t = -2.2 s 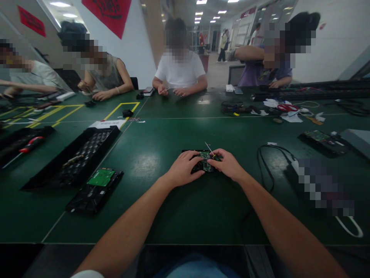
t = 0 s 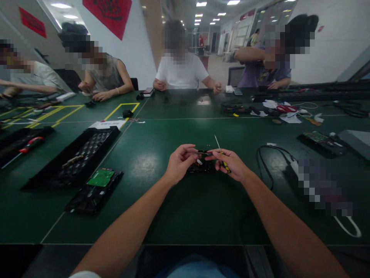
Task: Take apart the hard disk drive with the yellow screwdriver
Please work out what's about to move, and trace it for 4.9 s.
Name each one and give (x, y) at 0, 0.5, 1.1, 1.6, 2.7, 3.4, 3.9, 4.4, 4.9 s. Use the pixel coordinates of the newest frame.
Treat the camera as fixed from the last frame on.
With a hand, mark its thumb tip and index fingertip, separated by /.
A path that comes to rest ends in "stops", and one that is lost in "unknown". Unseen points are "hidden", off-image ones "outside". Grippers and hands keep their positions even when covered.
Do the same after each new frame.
left hand: (197, 155)/(195, 146) (199, 160)/(196, 145) (201, 162)/(201, 156) (189, 149)/(191, 150) (189, 149)/(190, 159) (190, 151)/(190, 165) (189, 158)/(191, 170) (199, 158)/(202, 161) (211, 176)/(214, 168)
right hand: (213, 152)/(209, 152) (213, 155)/(215, 144) (213, 154)/(214, 153) (216, 151)/(215, 150) (212, 155)/(212, 149) (213, 155)/(213, 149) (214, 155)/(213, 153) (221, 144)/(216, 151) (224, 147)/(221, 158)

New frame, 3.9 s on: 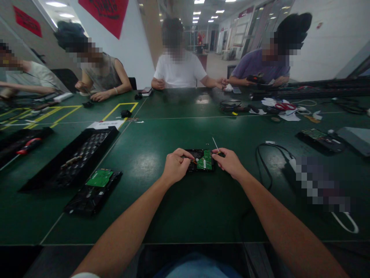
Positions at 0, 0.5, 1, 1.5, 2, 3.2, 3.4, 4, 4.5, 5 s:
black hard disk drive: (197, 160) (197, 160) (196, 160) (196, 159) (189, 152) (188, 151) (188, 151) (189, 151) stops
green circuit board: (205, 161) (205, 160) (207, 158) (207, 158) (201, 151) (199, 150) (200, 151) (201, 150) stops
yellow and black screwdriver: (220, 154) (223, 155) (227, 156) (231, 153) (223, 149) (213, 139) (220, 139) (219, 144) (219, 146) (221, 146)
left hand: (187, 158)/(190, 169) (198, 157)/(201, 160) (210, 175)/(213, 166) (208, 171)/(211, 162) (196, 162)/(201, 156) (202, 163)/(201, 157) (202, 163)/(201, 156) (204, 163)/(203, 156) (205, 162)/(205, 155) (202, 163)/(201, 157)
right hand: (212, 154)/(212, 152) (220, 143)/(215, 150) (222, 146)/(220, 157) (234, 137)/(223, 150) (217, 146)/(215, 146) (211, 141)/(211, 142) (215, 140)/(216, 141) (217, 145)/(215, 142) (218, 146)/(216, 145) (219, 147)/(219, 147)

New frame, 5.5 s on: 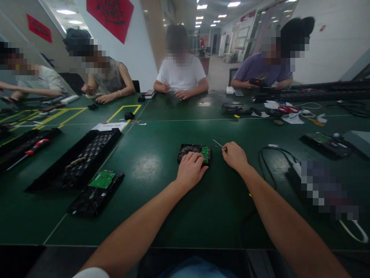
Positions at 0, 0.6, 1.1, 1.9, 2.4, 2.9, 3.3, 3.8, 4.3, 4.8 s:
black hard disk drive: (194, 154) (191, 153) (184, 149) (184, 149) (197, 155) (208, 152) (201, 154) (208, 165) stops
green circuit board: (205, 154) (203, 153) (179, 149) (179, 152) (189, 156) (199, 153) (192, 154) (199, 164) stops
yellow and black screwdriver: (224, 149) (227, 148) (227, 148) (228, 147) (229, 147) (232, 145) (234, 145) (219, 151) (213, 156) (212, 156)
left hand: (208, 166)/(205, 160) (205, 165)/(205, 157) (192, 157)/(187, 156) (186, 159)/(178, 148) (192, 168)/(190, 150) (202, 163)/(200, 148) (194, 165)/(192, 150) (198, 177)/(201, 160) (202, 180)/(204, 161) (202, 180)/(204, 161)
right hand: (223, 149)/(223, 150) (226, 149)/(226, 148) (224, 150)/(224, 148) (225, 148)/(224, 147) (227, 147)/(224, 146) (230, 145)/(228, 144) (231, 145)/(230, 144) (216, 152)/(214, 153) (212, 158)/(210, 159) (211, 157)/(210, 158)

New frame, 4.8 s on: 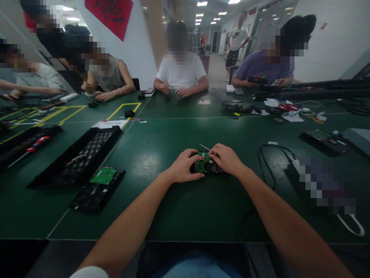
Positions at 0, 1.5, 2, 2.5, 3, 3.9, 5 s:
yellow and black screwdriver: (213, 153) (230, 136) (225, 139) (224, 139) (222, 139) (219, 137) (219, 135)
right hand: (212, 154)/(210, 155) (225, 139)/(234, 126) (221, 142)/(227, 127) (220, 142)/(225, 127) (221, 142)/(221, 127) (219, 141)/(221, 123) (215, 135)/(214, 124)

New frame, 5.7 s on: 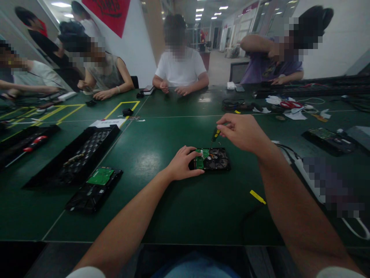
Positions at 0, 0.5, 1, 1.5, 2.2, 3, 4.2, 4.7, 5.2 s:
yellow and black screwdriver: (217, 134) (211, 135) (208, 136) (207, 134) (206, 132) (205, 135) (205, 131) (208, 130) (220, 120)
right hand: (219, 127)/(218, 127) (214, 129)/(212, 129) (208, 128)/(209, 127) (209, 126)/(209, 126) (210, 128)/(207, 124) (208, 130)/(206, 127) (206, 130)/(205, 124) (202, 131)/(203, 124) (211, 122)/(216, 115)

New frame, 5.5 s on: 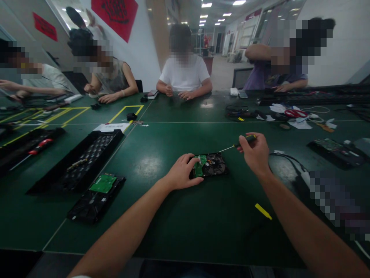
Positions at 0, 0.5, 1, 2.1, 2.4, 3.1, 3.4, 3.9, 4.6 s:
yellow and black screwdriver: (243, 143) (246, 157) (244, 151) (246, 151) (246, 151) (245, 152) (246, 153) (247, 146) (215, 141)
left hand: (202, 180)/(201, 160) (199, 183)/(200, 160) (200, 178)/(200, 157) (200, 179)/(201, 157) (200, 179)/(201, 157) (200, 178)/(201, 157) (200, 178)/(200, 156) (200, 180)/(201, 158) (193, 159)/(194, 153)
right hand: (240, 137)/(246, 134) (248, 148)/(252, 150) (247, 143)/(251, 146) (249, 144)/(253, 147) (248, 144)/(252, 147) (248, 144)/(251, 146) (250, 144)/(252, 145) (252, 139)/(255, 138) (212, 143)/(211, 138)

